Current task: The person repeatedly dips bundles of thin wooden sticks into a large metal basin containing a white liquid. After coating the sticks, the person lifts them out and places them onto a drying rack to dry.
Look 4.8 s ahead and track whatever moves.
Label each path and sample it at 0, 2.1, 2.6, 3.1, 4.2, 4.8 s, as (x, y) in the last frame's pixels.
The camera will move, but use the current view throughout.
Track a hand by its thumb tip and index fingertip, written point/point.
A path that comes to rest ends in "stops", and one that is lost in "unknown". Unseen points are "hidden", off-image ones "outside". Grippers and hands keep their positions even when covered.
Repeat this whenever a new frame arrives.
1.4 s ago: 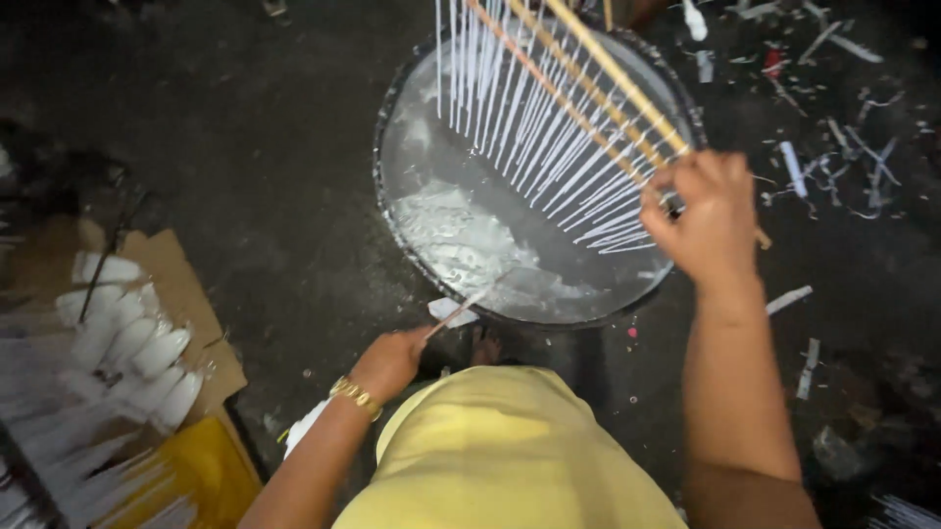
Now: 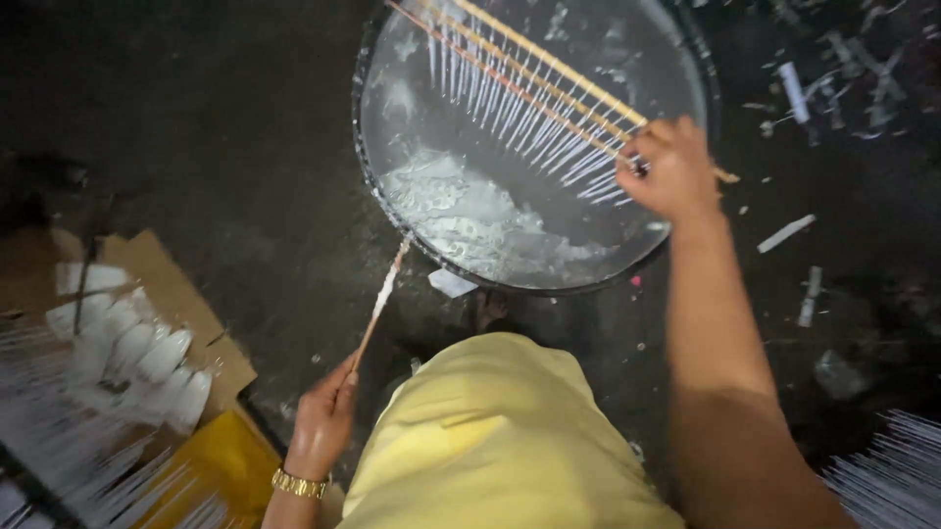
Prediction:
wax-coated wooden stick: (381, 301) (420, 308) outside outside outside outside
bundle of wooden rods with hanging white wicks: (537, 76) hidden hidden outside outside outside
left hand: (352, 379)/(357, 353) (405, 374)/(407, 362) outside outside outside outside

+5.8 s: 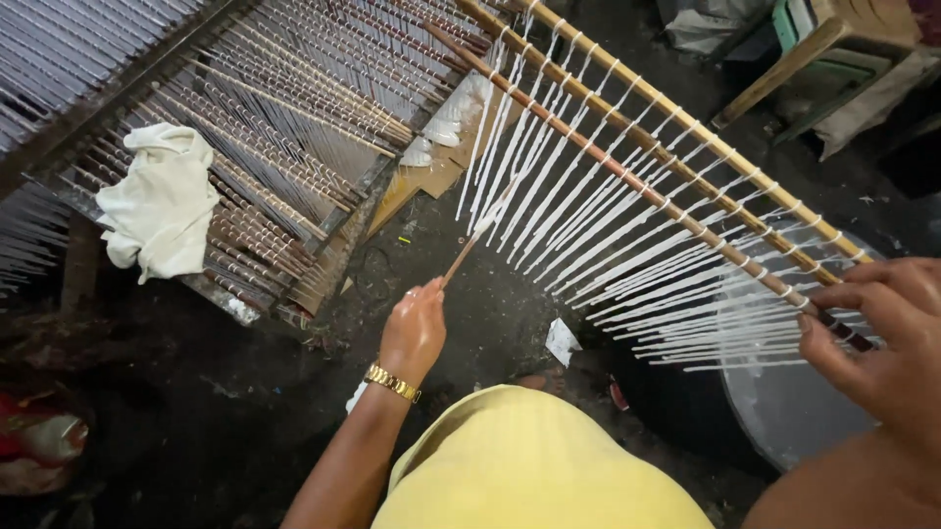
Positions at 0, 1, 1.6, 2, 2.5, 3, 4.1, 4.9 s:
wax-coated wooden stick: (473, 240) (436, 133) outside outside outside outside outside outside
bundle of wooden rods with hanging white wicks: (654, 147) outside outside outside outside outside outside outside
left hand: (437, 295)/(440, 279) (429, 195)/(431, 176) outside outside outside outside outside outside
right hand: (804, 324)/(820, 294) (847, 31)/(855, 17) outside outside outside outside outside outside

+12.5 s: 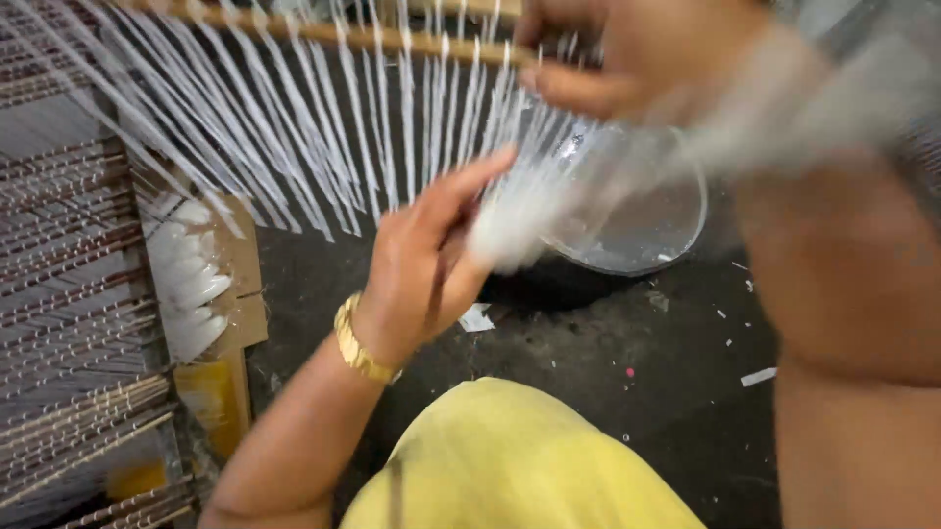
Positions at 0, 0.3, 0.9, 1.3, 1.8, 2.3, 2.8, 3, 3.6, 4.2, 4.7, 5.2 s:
wax-coated wooden stick: (603, 184) (652, 103) (641, 240) (418, 249) (414, 356) (422, 336) (426, 347) (424, 346) (406, 329) (430, 358) (436, 347) (429, 379)
bundle of wooden rods with hanging white wicks: (353, 22) (365, 106) (585, 113) (694, 83) (640, 109) (615, 132) (581, 151) (575, 156) (673, 92) (737, 38) (615, 107) (593, 156)
left hand: (500, 220)/(497, 167) (533, 214)/(573, 166) (524, 307)/(552, 257) (439, 300)/(443, 289) (426, 396)/(428, 403) (436, 369)/(434, 376) (443, 375)/(443, 385) (439, 377)/(441, 381) (410, 364)/(402, 370) (425, 406)/(426, 408) (430, 391)/(432, 390) (430, 436)/(430, 419)
right hand: (528, 103)/(529, 82) (557, 175)/(573, 169) (678, 184)/(684, 171) (737, 146)/(747, 134) (681, 166)/(688, 162) (653, 187)/(658, 185) (628, 211)/(631, 209) (624, 215)/(626, 212) (713, 140)/(716, 134) (758, 94)/(764, 85) (670, 172)/(675, 168) (636, 215)/(640, 210)

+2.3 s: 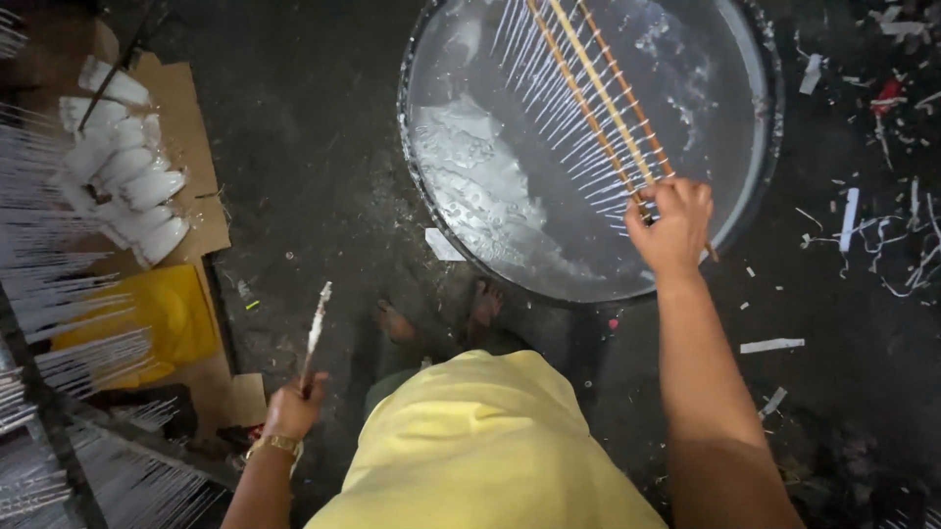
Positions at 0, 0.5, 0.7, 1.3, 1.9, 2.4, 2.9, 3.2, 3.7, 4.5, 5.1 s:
wax-coated wooden stick: (315, 335) (316, 352) (311, 353) (312, 310) (346, 336) (349, 329) (347, 353) (330, 359) (305, 328) (302, 342) (116, 296)
bundle of wooden rods with hanging white wicks: (600, 91) (560, 92) (552, 96) (693, 62) (849, 5) (593, 63) (581, 105) (574, 108) (638, 60) (639, 19) outside
left hand: (321, 381)/(325, 381) (325, 393)/(331, 396) (317, 397)/(327, 394) (306, 358)/(307, 354) (330, 391)/(334, 390) (330, 385)/(338, 376) (335, 419)/(340, 398) (317, 422)/(321, 416) (293, 396)/(301, 380) (303, 404)/(312, 393) (150, 387)/(158, 364)
right hand: (636, 199)/(644, 197) (606, 205)/(613, 201) (602, 207)/(608, 201) (735, 176)/(744, 165) (829, 152)/(852, 138) (654, 200)/(664, 194) (618, 211)/(626, 204) (608, 209)/(615, 202) (724, 197)/(731, 186) (770, 168)/(789, 141) unknown

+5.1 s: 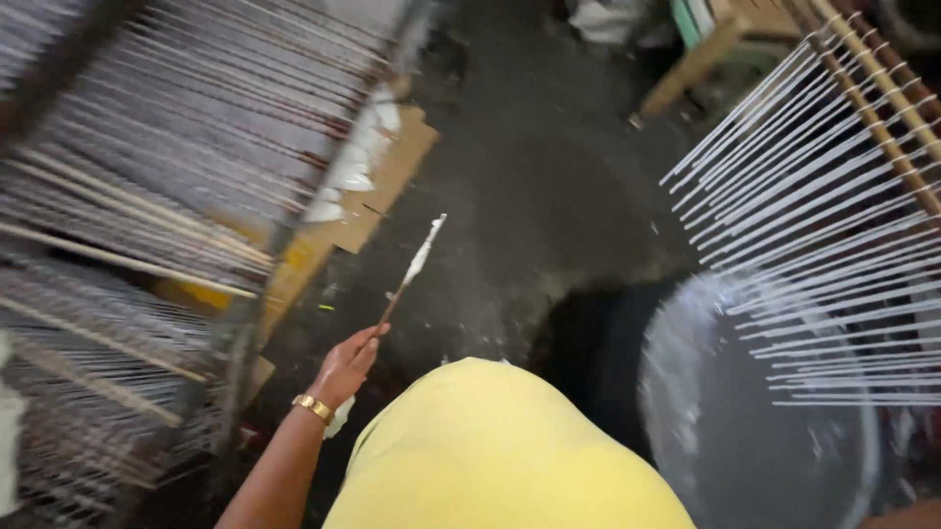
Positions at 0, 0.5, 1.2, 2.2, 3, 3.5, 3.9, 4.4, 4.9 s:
wax-coated wooden stick: (413, 272) (230, 204) (178, 134) (195, 118) (201, 127) (201, 134) (199, 129) (210, 129) (216, 135)
bundle of wooden rods with hanging white wicks: (742, 142) outside outside outside outside outside stops
left hand: (371, 347)/(384, 333) (221, 289)/(234, 266) (222, 181)/(223, 173) (229, 151)/(232, 154) (241, 157)/(239, 159) (239, 171)/(240, 169) (236, 170)/(235, 167) (247, 171)/(246, 167) (257, 174)/(253, 172)

